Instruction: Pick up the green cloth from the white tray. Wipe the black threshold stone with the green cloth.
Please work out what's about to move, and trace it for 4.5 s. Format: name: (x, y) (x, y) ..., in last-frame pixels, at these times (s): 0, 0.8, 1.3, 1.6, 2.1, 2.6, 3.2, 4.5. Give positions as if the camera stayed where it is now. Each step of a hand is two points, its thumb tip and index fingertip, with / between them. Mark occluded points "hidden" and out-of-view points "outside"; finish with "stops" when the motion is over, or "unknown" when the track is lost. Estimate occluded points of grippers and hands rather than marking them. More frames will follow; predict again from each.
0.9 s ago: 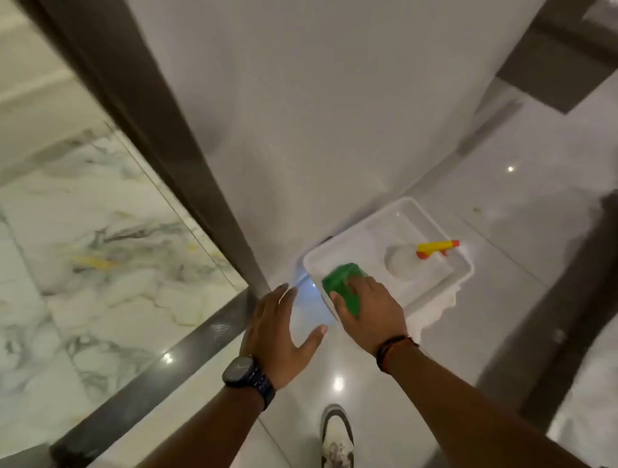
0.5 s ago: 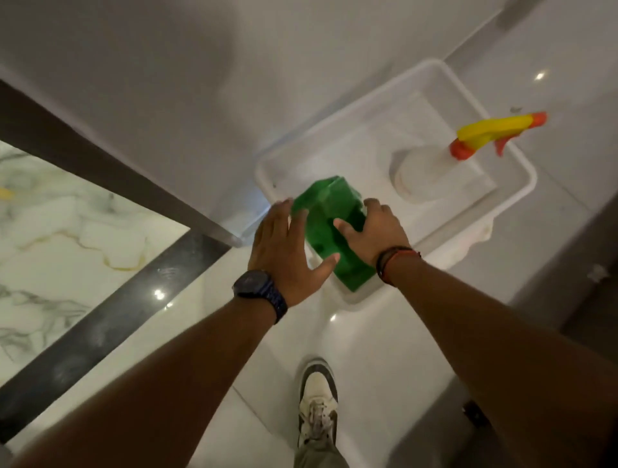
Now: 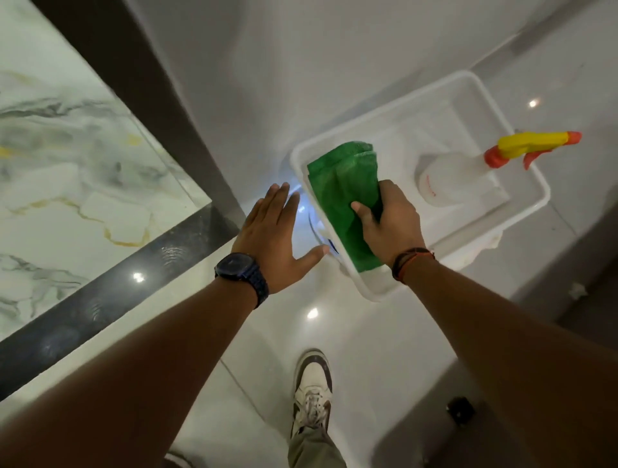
green cloth: (351, 203) (199, 257) (181, 249) (179, 278) (167, 257) (188, 264) (136, 304) (91, 307)
left hand: (324, 243)/(294, 188) (174, 319)/(140, 304) (173, 316)/(143, 302) (171, 317)/(144, 302) (172, 317)/(143, 302) (140, 330)/(104, 325) (116, 341)/(79, 346) (55, 375)/(16, 390)
right hand: (357, 202)/(369, 198) (190, 249)/(204, 229) (158, 249)/(159, 229) (165, 285)/(155, 267) (143, 256)/(143, 234) (170, 268)/(167, 247) (123, 314)/(111, 297) (63, 315)/(58, 292)

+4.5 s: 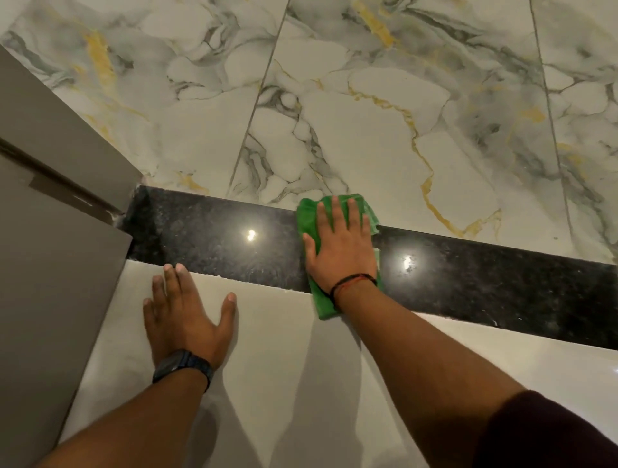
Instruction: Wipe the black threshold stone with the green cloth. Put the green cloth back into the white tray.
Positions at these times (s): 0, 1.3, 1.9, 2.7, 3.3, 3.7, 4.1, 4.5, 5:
green cloth: (338, 254) (266, 258) (236, 259) (323, 261) (447, 300) (557, 359) (553, 413) (537, 423) outside
left hand: (228, 296)/(179, 269) (194, 294)/(144, 271) (203, 302)/(146, 270) (202, 292)/(147, 266) (338, 335)/(279, 299) (399, 351)/(339, 307) (417, 368)/(365, 313) (485, 409)/(456, 333) outside
right hand: (308, 233)/(325, 202) (237, 251)/(242, 217) (213, 271)/(202, 241) (298, 253)/(300, 221) (419, 287)/(423, 251) (529, 343)/(522, 305) (521, 400)/(512, 352) (539, 403)/(559, 371) outside

